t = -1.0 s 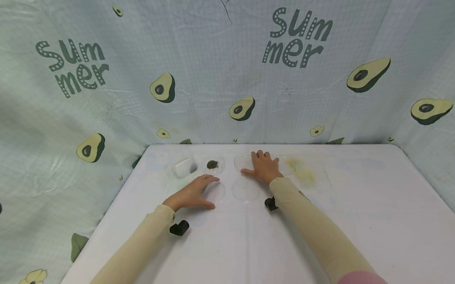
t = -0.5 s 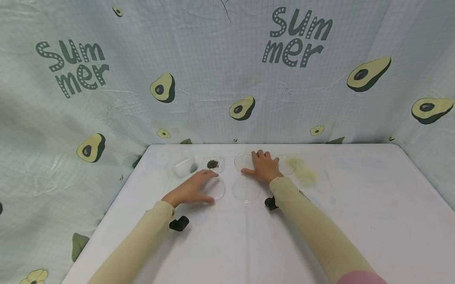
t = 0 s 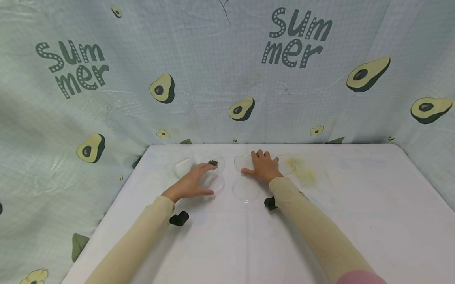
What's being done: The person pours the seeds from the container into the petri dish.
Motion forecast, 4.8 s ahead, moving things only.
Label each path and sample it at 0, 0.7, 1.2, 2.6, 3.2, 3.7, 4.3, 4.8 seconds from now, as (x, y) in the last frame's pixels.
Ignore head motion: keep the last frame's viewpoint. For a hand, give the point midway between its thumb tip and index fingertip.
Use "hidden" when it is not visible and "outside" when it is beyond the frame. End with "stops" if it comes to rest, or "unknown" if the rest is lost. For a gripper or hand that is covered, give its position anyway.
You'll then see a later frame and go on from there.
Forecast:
clear round petri dish lid: (211, 183) (214, 179) (214, 177) (214, 169) (214, 166) (214, 165) (214, 163) hidden
left hand: (212, 180) (215, 177) (215, 176) (216, 169) (217, 166) stops

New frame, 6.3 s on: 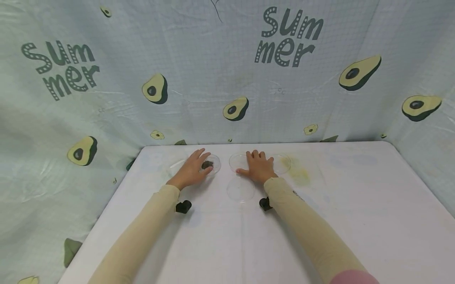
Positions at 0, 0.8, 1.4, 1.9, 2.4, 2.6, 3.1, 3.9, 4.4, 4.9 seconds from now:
left hand: (208, 160) (200, 157) (191, 156) (185, 157) (180, 156) (178, 155) (172, 156) (169, 160) stops

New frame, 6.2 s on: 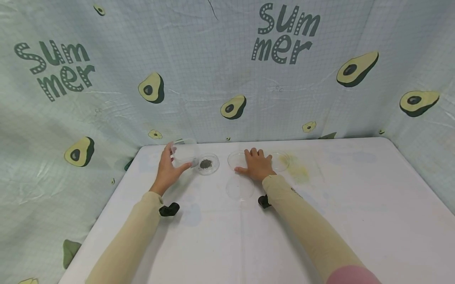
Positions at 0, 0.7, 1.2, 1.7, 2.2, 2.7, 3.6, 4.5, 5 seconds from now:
clear plastic seed container: (185, 154) (193, 152) (200, 152) (204, 153) (208, 152) (212, 151) (217, 149) (219, 150) (222, 150)
left hand: (179, 152) (187, 150) (193, 149) (199, 151) (203, 150) (207, 149) (212, 148) (216, 149) (219, 149)

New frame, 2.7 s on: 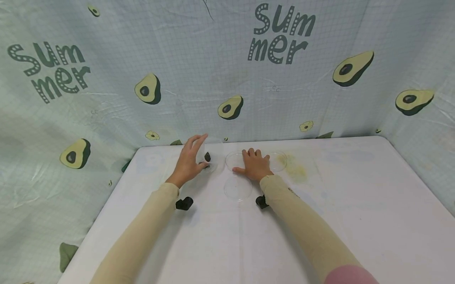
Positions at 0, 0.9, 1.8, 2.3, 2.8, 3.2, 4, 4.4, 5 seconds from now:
clear plastic seed container: (209, 151) (214, 150) (216, 150) (219, 150) (222, 150) (224, 151) (228, 151) stops
left hand: (205, 149) (209, 148) (213, 150) (216, 150) (219, 149) (222, 149) (225, 149) stops

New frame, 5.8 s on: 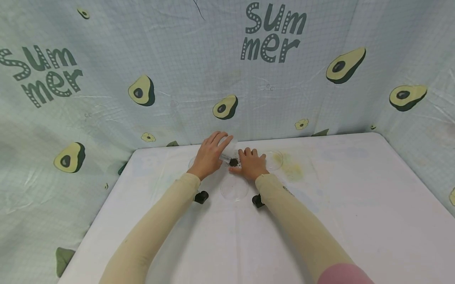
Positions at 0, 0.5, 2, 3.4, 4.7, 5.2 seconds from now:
clear plastic seed container: (227, 151) (227, 151) (215, 145) (182, 147) (167, 166) (168, 169)

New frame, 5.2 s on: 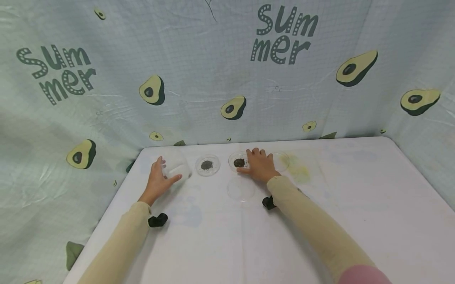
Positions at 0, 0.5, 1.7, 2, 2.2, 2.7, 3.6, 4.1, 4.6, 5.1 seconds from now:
left hand: (168, 166) (168, 161) (171, 159) (179, 159) (186, 159) unknown
right hand: (239, 160) (240, 162) (236, 181) (242, 178) (248, 176) (262, 169) (271, 164) (275, 160) stops

